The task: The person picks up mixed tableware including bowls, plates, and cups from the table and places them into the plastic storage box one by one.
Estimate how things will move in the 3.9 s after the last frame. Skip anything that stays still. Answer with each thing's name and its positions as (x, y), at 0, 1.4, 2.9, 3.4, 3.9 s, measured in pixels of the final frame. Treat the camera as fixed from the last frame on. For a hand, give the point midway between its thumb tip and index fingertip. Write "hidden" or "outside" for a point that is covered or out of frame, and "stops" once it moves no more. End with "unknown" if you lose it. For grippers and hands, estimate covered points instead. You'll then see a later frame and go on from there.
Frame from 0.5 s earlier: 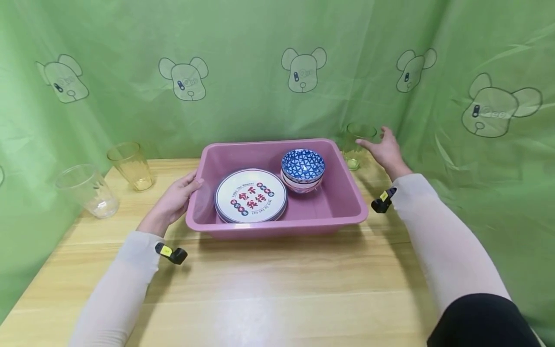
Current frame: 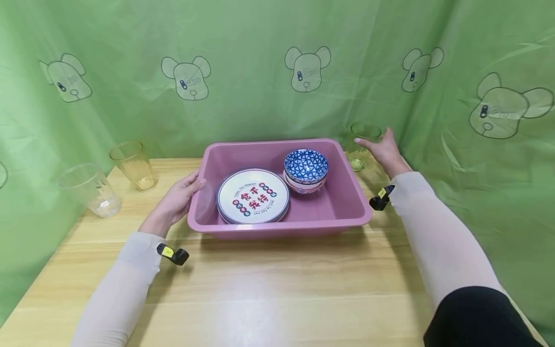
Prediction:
green translucent cup: (361, 147) (366, 144) (369, 127) (362, 126) (352, 130)
left hand: (220, 173) (220, 173) (220, 173) (217, 167) (237, 140)
right hand: (386, 133) (387, 128) (393, 109) (386, 107) (375, 110)

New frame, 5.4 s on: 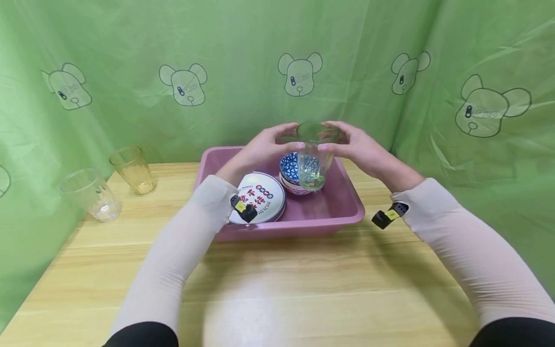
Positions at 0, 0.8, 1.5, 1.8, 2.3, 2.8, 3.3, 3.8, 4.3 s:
green translucent cup: (315, 156) (308, 174) (303, 189) (304, 193) stops
left hand: (314, 134) (316, 157) (311, 177) (311, 181) (311, 182) (309, 179) (305, 178) (293, 177) (272, 169)
right hand: (334, 135) (325, 158) (322, 179) (321, 184) (323, 185) (324, 180) (323, 179) (326, 178) (334, 168)

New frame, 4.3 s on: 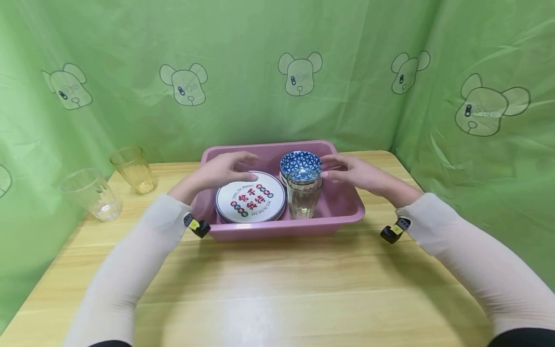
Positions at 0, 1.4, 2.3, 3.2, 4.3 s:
yellow translucent cup: (134, 170) (134, 170) (134, 170) (137, 167) (150, 159)
left hand: (272, 168) (178, 159) (142, 165) (144, 160) (156, 151)
right hand: (334, 167) (354, 168) (352, 169) (352, 174) (351, 176)

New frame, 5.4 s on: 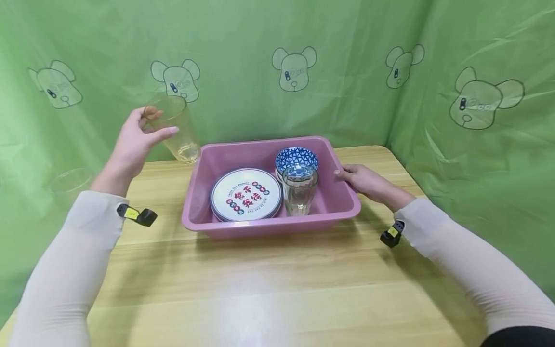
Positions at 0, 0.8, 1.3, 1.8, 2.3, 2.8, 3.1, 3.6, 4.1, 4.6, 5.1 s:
yellow translucent cup: (175, 129) (205, 124) (228, 125) (251, 125) (275, 129) (292, 136) (297, 146) (300, 157) (300, 170) (300, 176) (300, 176)
left hand: (182, 119) (212, 113) (234, 114) (257, 113) (282, 116) (298, 123) (305, 129) (310, 141) (310, 153) (311, 161) (311, 164)
right hand: (347, 173) (347, 172) (347, 152) (336, 132) (321, 120) (318, 115) (321, 120) (325, 135) (325, 149) (324, 158) (325, 160)

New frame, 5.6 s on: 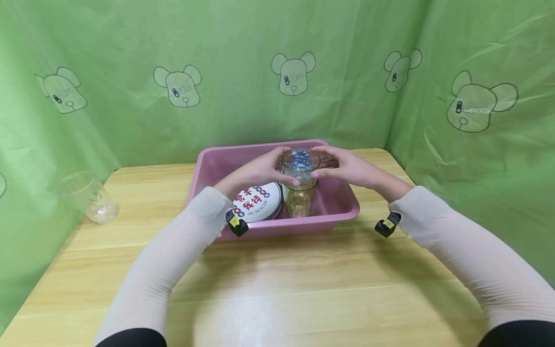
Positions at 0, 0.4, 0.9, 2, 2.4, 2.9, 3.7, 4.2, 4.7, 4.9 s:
left hand: (309, 165) (300, 163) (272, 161) (190, 170) (170, 179) (141, 191) (93, 200) (93, 196) (101, 191) (104, 191)
right hand: (324, 161) (328, 160) (337, 160) (350, 173) stops

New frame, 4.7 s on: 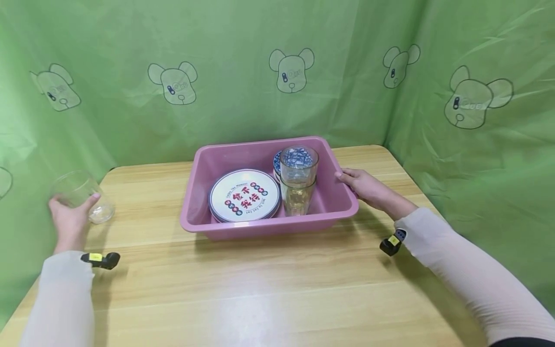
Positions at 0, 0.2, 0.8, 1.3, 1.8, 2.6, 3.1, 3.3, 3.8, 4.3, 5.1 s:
clear colorless cup: (82, 198) (83, 198) (95, 190) (109, 174) (126, 158) (165, 136) (193, 127) (202, 123) (232, 115) (256, 113) (293, 116)
left hand: (95, 192) (97, 192) (108, 184) (119, 167) (137, 152) (177, 128) (204, 117) (213, 113) (242, 105) (266, 103) (303, 103)
right hand: (348, 172) (348, 172) (348, 172) (348, 172) (347, 173) (347, 175) (346, 176) (346, 176) (347, 175) (346, 144) (327, 97)

